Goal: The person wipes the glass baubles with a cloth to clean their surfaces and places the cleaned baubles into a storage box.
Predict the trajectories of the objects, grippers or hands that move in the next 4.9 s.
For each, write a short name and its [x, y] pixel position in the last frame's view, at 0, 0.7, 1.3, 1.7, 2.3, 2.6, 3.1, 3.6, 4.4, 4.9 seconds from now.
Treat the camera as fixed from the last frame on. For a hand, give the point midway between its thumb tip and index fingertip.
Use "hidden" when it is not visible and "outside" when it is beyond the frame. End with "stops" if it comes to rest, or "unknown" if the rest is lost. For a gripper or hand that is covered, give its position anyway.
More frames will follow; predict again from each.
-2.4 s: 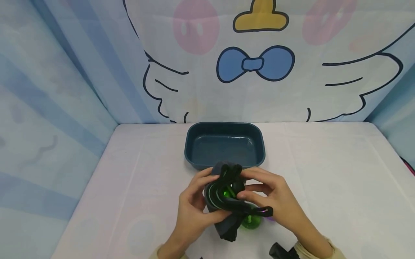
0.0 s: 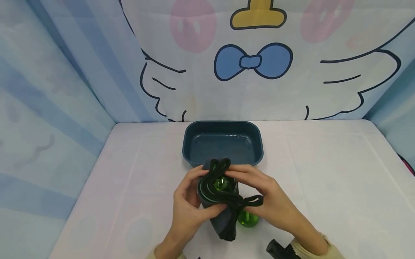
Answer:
folded dark gray cloth: [221, 202] [222, 204] [222, 203] [223, 208] [220, 202] [220, 204] [221, 203] [222, 202] [202, 200] [197, 204]
green glass bauble: [224, 184] [226, 188] [223, 187] [231, 192] [222, 188] [228, 189] [226, 189] [229, 188] [219, 166] [209, 155]
left hand: [218, 185] [218, 188] [218, 187] [222, 191] [217, 187] [220, 189] [220, 190] [220, 187] [200, 186] [196, 189]
right hand: [232, 189] [233, 183] [233, 188] [235, 185] [232, 186] [235, 184] [233, 182] [233, 177] [222, 157] [211, 148]

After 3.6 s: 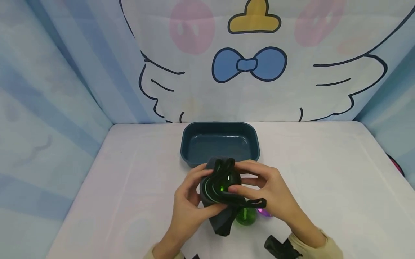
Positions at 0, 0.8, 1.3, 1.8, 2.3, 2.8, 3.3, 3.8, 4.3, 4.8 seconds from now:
folded dark gray cloth: [220, 199] [201, 199] [196, 202] [197, 205] [199, 208] stops
green glass bauble: [230, 181] [219, 161] [209, 152] [208, 149] [205, 152] [205, 154] [198, 155] stops
left hand: [219, 185] [199, 185] [195, 187] [197, 190] [199, 192] stops
right hand: [231, 175] [220, 156] [209, 148] [206, 145] [204, 147] [203, 149] [208, 142] [220, 151] [238, 175] [242, 195]

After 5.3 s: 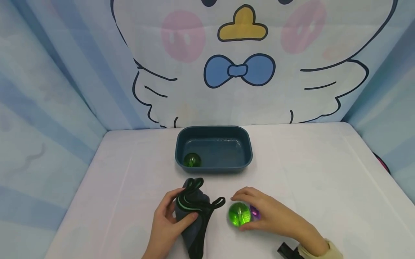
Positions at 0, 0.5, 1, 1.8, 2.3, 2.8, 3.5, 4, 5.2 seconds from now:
folded dark gray cloth: [195, 216] [195, 215] [196, 212] [206, 199] [212, 194] [217, 195] [214, 202] [214, 200] [214, 197]
green glass bauble: [239, 214] [239, 214] [238, 206] [229, 182] [223, 177] [224, 181] stops
left hand: [194, 198] [194, 198] [194, 195] [204, 188] [212, 183] [218, 183] [214, 186] stops
right hand: [235, 213] [236, 215] [235, 208] [231, 183] [224, 175] [225, 177] [228, 183] [228, 182] [229, 177]

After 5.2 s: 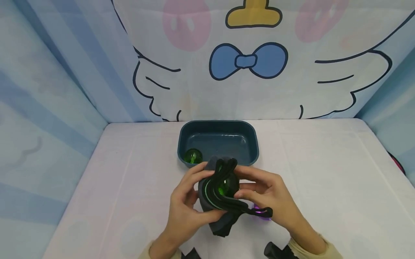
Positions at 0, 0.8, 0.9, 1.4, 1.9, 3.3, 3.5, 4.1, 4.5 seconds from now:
folded dark gray cloth: [219, 200] [220, 203] [220, 205] [223, 204] [226, 208] [220, 203] stops
right hand: [235, 179] [237, 184] [237, 183] [235, 190] [237, 187] [234, 186] [233, 191] [233, 185] [231, 189]

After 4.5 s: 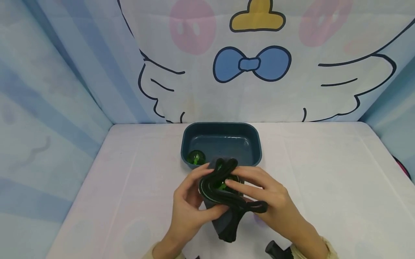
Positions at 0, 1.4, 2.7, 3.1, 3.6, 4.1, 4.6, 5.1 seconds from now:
green glass bauble: [226, 183] [230, 186] [227, 186] [232, 192] [226, 186] [227, 186] [225, 183] [230, 186]
left hand: [220, 185] [221, 187] [220, 186] [223, 193] [219, 188] [221, 187] [218, 184] [221, 187]

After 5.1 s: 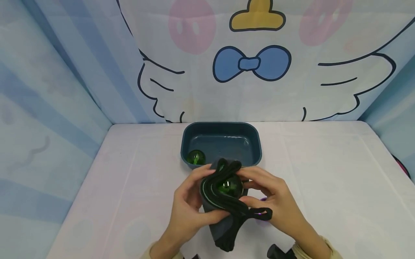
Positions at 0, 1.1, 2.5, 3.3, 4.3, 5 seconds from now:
green glass bauble: [230, 186] [227, 184] [226, 182] [224, 180] [225, 185] [229, 182]

